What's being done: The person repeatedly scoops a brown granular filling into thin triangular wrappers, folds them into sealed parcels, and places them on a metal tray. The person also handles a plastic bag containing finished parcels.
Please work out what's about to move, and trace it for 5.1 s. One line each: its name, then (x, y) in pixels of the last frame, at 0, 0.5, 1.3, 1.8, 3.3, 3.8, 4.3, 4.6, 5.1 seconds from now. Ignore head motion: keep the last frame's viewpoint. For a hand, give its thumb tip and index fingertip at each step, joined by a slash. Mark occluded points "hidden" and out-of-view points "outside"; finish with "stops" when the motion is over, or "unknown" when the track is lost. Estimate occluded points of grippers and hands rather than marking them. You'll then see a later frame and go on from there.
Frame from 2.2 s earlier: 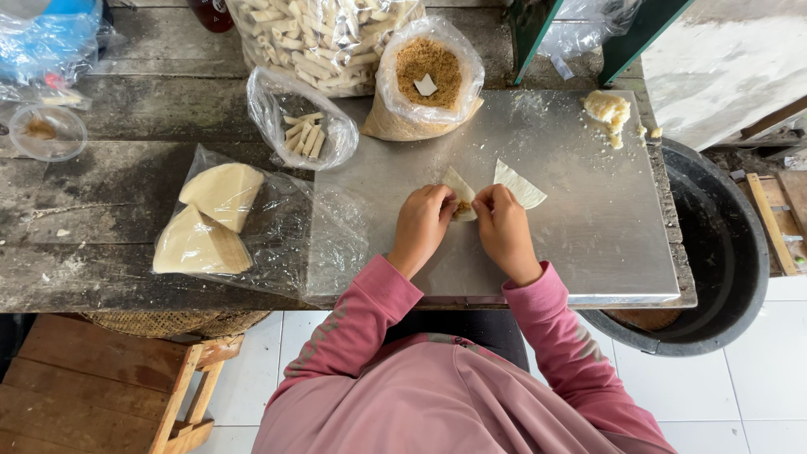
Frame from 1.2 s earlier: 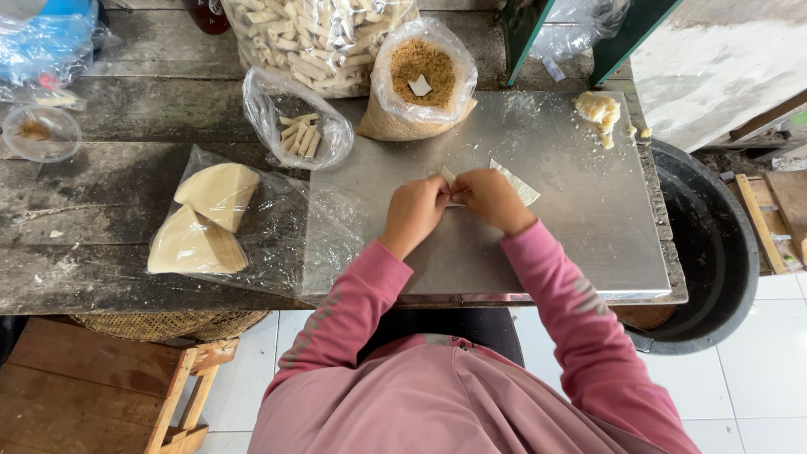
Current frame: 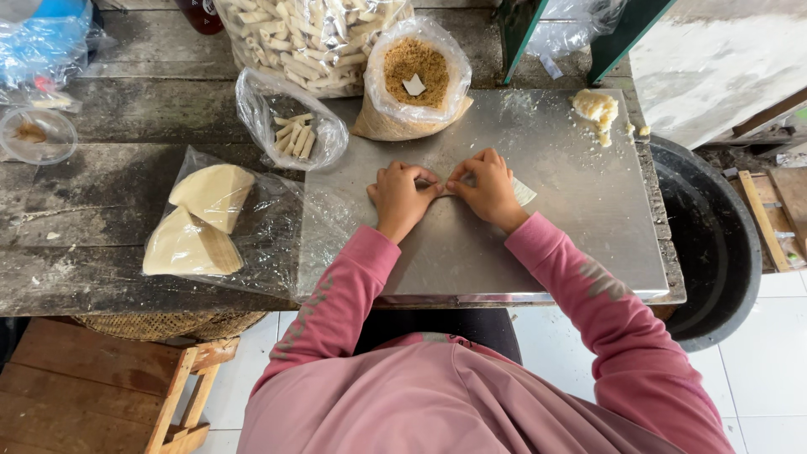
triangular pastry wrapper: (444, 192) (444, 203) (347, 126) hidden hidden hidden hidden hidden hidden
triangular pastry wrapper: (521, 192) (521, 192) (496, 192) (464, 185) (446, 180) (445, 182) (445, 182) (447, 180) (453, 181)
small white scoop: (414, 86) (414, 86) (414, 86) (414, 86) hidden hidden (411, 78) (413, 77) (480, 104)
left hand: (440, 190)/(433, 189) (439, 198)/(435, 198) (341, 140)/(333, 147) (450, 195)/(441, 194) (445, 189)/(436, 176) stops
right hand: (450, 188)/(454, 184) (448, 197)/(452, 190) (493, 219)/(498, 202) (480, 201)/(478, 196) (410, 85)/(409, 80) (420, 47)/(413, 41) (412, 66)/(401, 65) (413, 64)/(404, 64) (488, 91)/(485, 88)

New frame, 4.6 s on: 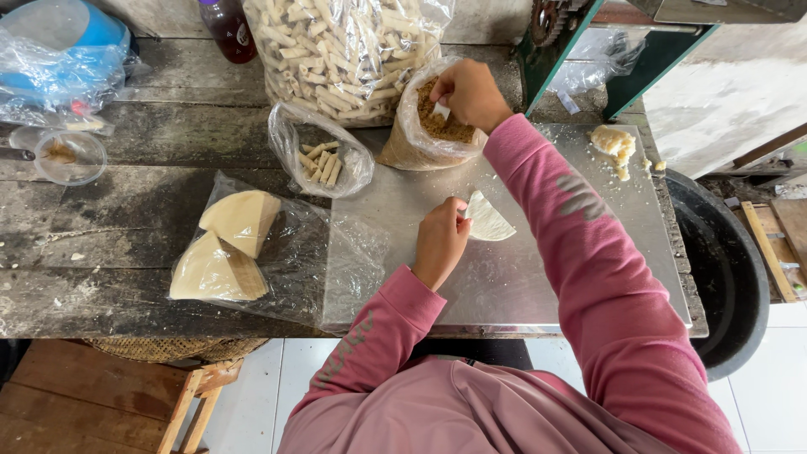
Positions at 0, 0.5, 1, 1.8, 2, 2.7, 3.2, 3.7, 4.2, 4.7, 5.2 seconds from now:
small white scoop: (440, 111) (509, 140) (480, 214) (517, 198) (481, 110) (447, 128) stops
left hand: (471, 219)/(462, 207) (468, 224)/(463, 211) (468, 227)/(463, 212) (468, 229)/(464, 214) (469, 228)/(464, 215) (477, 222)/(472, 211) (480, 233)/(483, 216) (478, 232)/(482, 214) (477, 238)/(476, 232) (480, 225)/(471, 222) (475, 229)/(474, 229)
right hand: (443, 100)/(435, 99) (520, 130)/(516, 127) (496, 210)/(490, 204) (530, 180)/(521, 186) (505, 105)/(501, 88) (512, 245)/(520, 232) (513, 243)/(524, 239) (492, 241)/(490, 229) (486, 251)/(484, 233) (483, 228)/(487, 222) (487, 230)/(490, 228)

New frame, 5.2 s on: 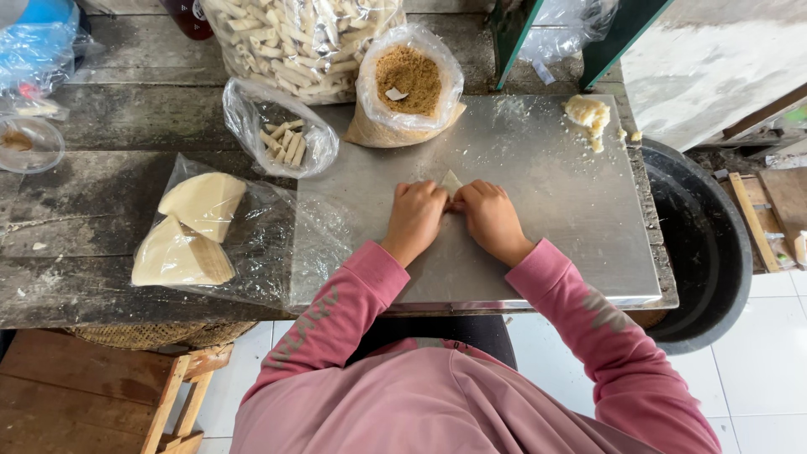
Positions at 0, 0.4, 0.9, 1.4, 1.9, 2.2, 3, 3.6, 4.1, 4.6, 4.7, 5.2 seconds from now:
triangular pastry wrapper: (450, 190) (450, 192) (450, 199) (451, 198) (451, 192) (450, 182) (304, 157) hidden hidden hidden hidden hidden
clear plastic bag of wrappers: (214, 235) (214, 235) (214, 235) (214, 235) (214, 235) (214, 235) (214, 235) (214, 235) (195, 236) (159, 251) (156, 255) (139, 258)
left hand: (445, 202)/(443, 202) (448, 205)/(444, 202) (449, 196)/(447, 195) (449, 193)/(446, 190) (445, 190)/(434, 178) (445, 165)/(439, 163) (309, 163)/(318, 157) (345, 267)/(292, 239) (288, 272)/(283, 271) (125, 320)/(125, 319) (110, 328)/(109, 328) (98, 326)/(92, 327)
right hand: (456, 203)/(459, 200) (455, 204)/(460, 199) (458, 198)/(460, 192) (457, 194)/(459, 186) (458, 188)/(465, 179) (450, 155)/(462, 151) (465, 144)/(470, 143) (446, 160)/(445, 149) (328, 252)/(314, 253) (189, 265)/(167, 259) (168, 274)/(139, 265) (161, 290)/(150, 271)

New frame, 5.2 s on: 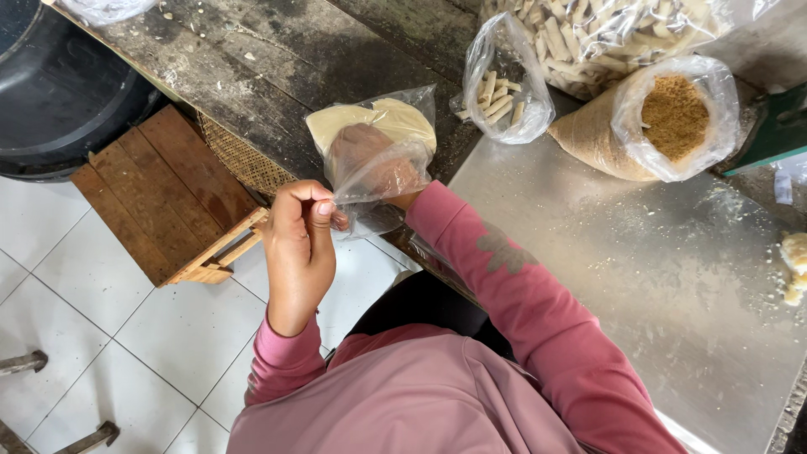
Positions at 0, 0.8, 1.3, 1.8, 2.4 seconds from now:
clear plastic bag of wrappers: (377, 155) (377, 153) (372, 155) (374, 161) (417, 178)
left hand: (327, 197)/(323, 195) (322, 199)/(317, 196) (321, 200)/(317, 198) (326, 204)/(327, 204) (371, 174)/(343, 134)
right hand: (340, 178)/(342, 157) (334, 169)/(333, 154) (329, 167)/(329, 154) (338, 158)/(340, 135) (393, 197)/(391, 164)

